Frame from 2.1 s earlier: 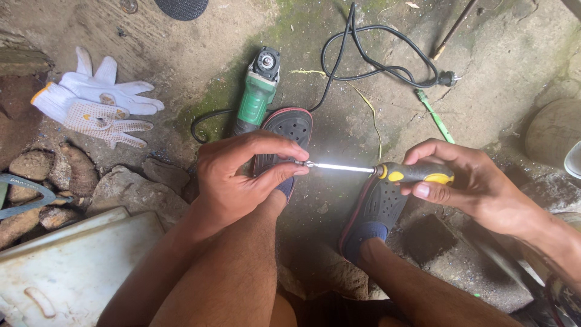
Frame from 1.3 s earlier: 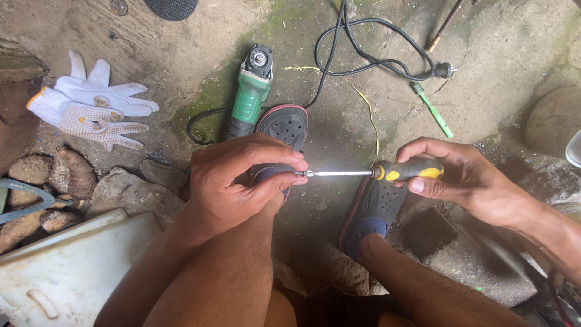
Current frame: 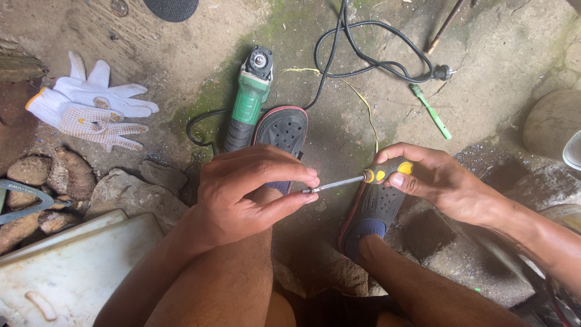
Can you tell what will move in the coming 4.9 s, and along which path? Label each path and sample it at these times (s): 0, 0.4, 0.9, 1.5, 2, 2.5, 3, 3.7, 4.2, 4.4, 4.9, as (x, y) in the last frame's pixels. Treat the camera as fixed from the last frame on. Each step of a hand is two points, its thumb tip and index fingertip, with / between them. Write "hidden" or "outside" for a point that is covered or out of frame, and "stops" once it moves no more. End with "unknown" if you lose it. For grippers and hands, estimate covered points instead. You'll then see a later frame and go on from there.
green angle grinder: (249, 99) (249, 99) (254, 93) (288, 149) (289, 144) (290, 144) stops
yellow and black screwdriver: (371, 175) (378, 169) (393, 157) (405, 143) (385, 128) (382, 125) (380, 124) (378, 125) (363, 127) (361, 127) (365, 122)
small metal screw: (308, 191) (320, 177) (339, 158) (346, 143) (330, 125) (327, 123) (325, 123) (330, 122) hidden hidden hidden
left hand: (310, 193)/(301, 170) (250, 115)/(236, 89) (265, 110)/(239, 84) (279, 157)/(280, 114) (283, 155)/(283, 114) stops
right hand: (390, 186)/(373, 169) (399, 178)/(382, 163) (412, 169)/(398, 154) (425, 156)/(421, 142) (406, 139)/(408, 123) (401, 135)/(404, 119) (401, 135)/(403, 119) (400, 136)/(402, 120) (386, 140)/(379, 126) (368, 140)/(380, 122) (371, 138)/(397, 118)

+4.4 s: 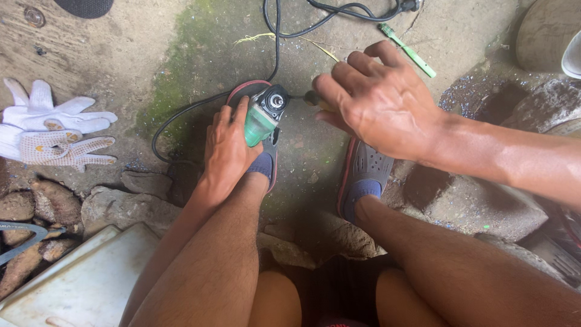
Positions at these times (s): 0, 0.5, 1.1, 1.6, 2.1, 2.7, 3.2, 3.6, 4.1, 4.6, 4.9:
yellow and black screwdriver: (315, 98) (320, 91) (323, 95) (318, 93) (319, 96) (314, 102) (313, 97) (315, 96) (311, 92) (327, 93) (309, 97)
left hand: (257, 145)/(244, 97) (255, 143)/(244, 97) (255, 144)/(243, 98) (256, 143)/(243, 97) (254, 142)/(244, 96) (255, 142)/(244, 95) (256, 142)/(245, 95) (256, 141)/(246, 95) (256, 143)/(245, 95) (268, 141)/(251, 87) (284, 120)/(264, 76)
right hand: (326, 112)/(335, 88) (329, 108)/(354, 79) (334, 118)/(354, 78) (334, 106)/(334, 66) (339, 109)/(331, 77) (347, 108)/(325, 87) (311, 116)/(351, 90) (321, 116)/(346, 81) (321, 114)/(342, 76) (328, 107)/(313, 85) (310, 119)/(327, 83)

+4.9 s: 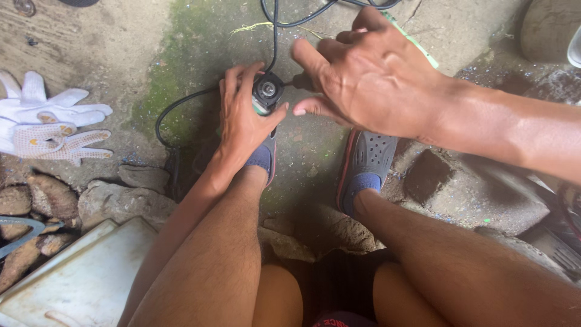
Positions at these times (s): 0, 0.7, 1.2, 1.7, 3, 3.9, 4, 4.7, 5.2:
green angle grinder: (258, 109) (247, 126) (254, 114) (250, 126) (239, 123) (237, 120) (236, 122) (233, 128) (233, 126)
yellow and black screwdriver: (304, 82) (298, 100) (294, 111) hidden hidden hidden hidden hidden hidden
left hand: (283, 110)/(260, 64) (296, 95)/(272, 70) (291, 96)/(272, 78) (295, 101)/(281, 75) (286, 99)/(267, 72) (283, 100)/(268, 72) stops
right hand: (305, 105)/(322, 66) (309, 100)/(289, 73) (303, 113)/(283, 79) (312, 110)/(295, 86) (319, 95)/(334, 67) (309, 87)/(332, 75) (298, 95)/(337, 72) (310, 87)/(289, 75) (306, 81)/(297, 56)

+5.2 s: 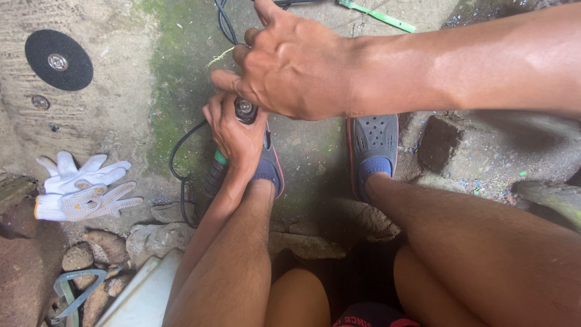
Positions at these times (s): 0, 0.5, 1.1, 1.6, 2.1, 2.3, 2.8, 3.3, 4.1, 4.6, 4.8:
left hand: (263, 108)/(238, 91) (248, 109)/(241, 101) (249, 108)/(241, 106) (253, 117)/(230, 94) (256, 110)/(226, 93) (256, 111)/(227, 94) (262, 122)/(230, 86) (263, 122)/(236, 88) (261, 108)/(239, 96) stops
right hand: (260, 93)/(245, 74) (273, 75)/(236, 66) (273, 72)/(244, 63) (280, 75)/(256, 66) (273, 77)/(242, 62) (285, 73)/(245, 60) (267, 104)/(293, 75) (242, 101)/(263, 70) (215, 108)/(230, 82) (224, 104)/(223, 87) (232, 104)/(233, 87)

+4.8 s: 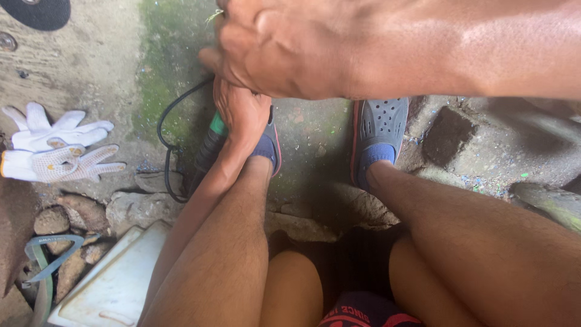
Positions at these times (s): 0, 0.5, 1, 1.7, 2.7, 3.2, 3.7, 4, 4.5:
green angle grinder: (221, 123) (223, 125) (220, 125) (222, 125) (238, 119) (244, 111) (252, 105) (243, 101) (228, 92)
yellow and black screwdriver: hidden hidden hidden hidden (279, 86) (315, 101) (329, 107) (328, 106) (330, 98)
left hand: (266, 82)/(248, 68) (267, 82)/(251, 71) (268, 81)/(252, 62) (269, 80)/(242, 53) (259, 124)/(229, 86) (268, 131)/(242, 85) (264, 114)/(238, 73) (259, 106)/(219, 69) (245, 87)/(190, 64)
right hand: (245, 74)/(247, 54) (247, 77)/(250, 55) (248, 81)/(252, 58) (257, 86)/(262, 61) (321, 61)/(290, 60) (335, 114)/(333, 93) (331, 115)/(347, 100) (334, 118)/(347, 105) (331, 113)/(342, 99)

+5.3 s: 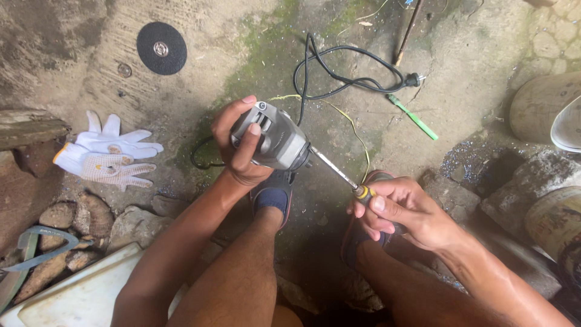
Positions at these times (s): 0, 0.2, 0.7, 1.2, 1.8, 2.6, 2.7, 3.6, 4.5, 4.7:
green angle grinder: (259, 141) (253, 156) (280, 176) (285, 175) (286, 173) (294, 160) (289, 161) (267, 175) (274, 182) (275, 182)
yellow and black screwdriver: (361, 192) (364, 212) (349, 307) (339, 301) (324, 310) (329, 287) (334, 290) (350, 287) (382, 156) (367, 154)
left hand: (291, 130)/(256, 134) (289, 142)/(249, 154) (311, 169)/(281, 175) (301, 172)/(291, 171) (304, 172)/(294, 169) (320, 164)/(311, 149) (320, 163)/(311, 142) (311, 174)/(337, 153) (286, 189)/(286, 139) (287, 193)/(285, 148)
right hand: (366, 203)/(355, 213) (374, 224)/(368, 229) (352, 299)/(367, 275) (339, 294)/(353, 273) (327, 303)/(349, 281) (332, 283)/(353, 263) (335, 282)/(355, 261) (354, 279)/(371, 265) (384, 163)/(388, 151) (369, 141)/(371, 133)

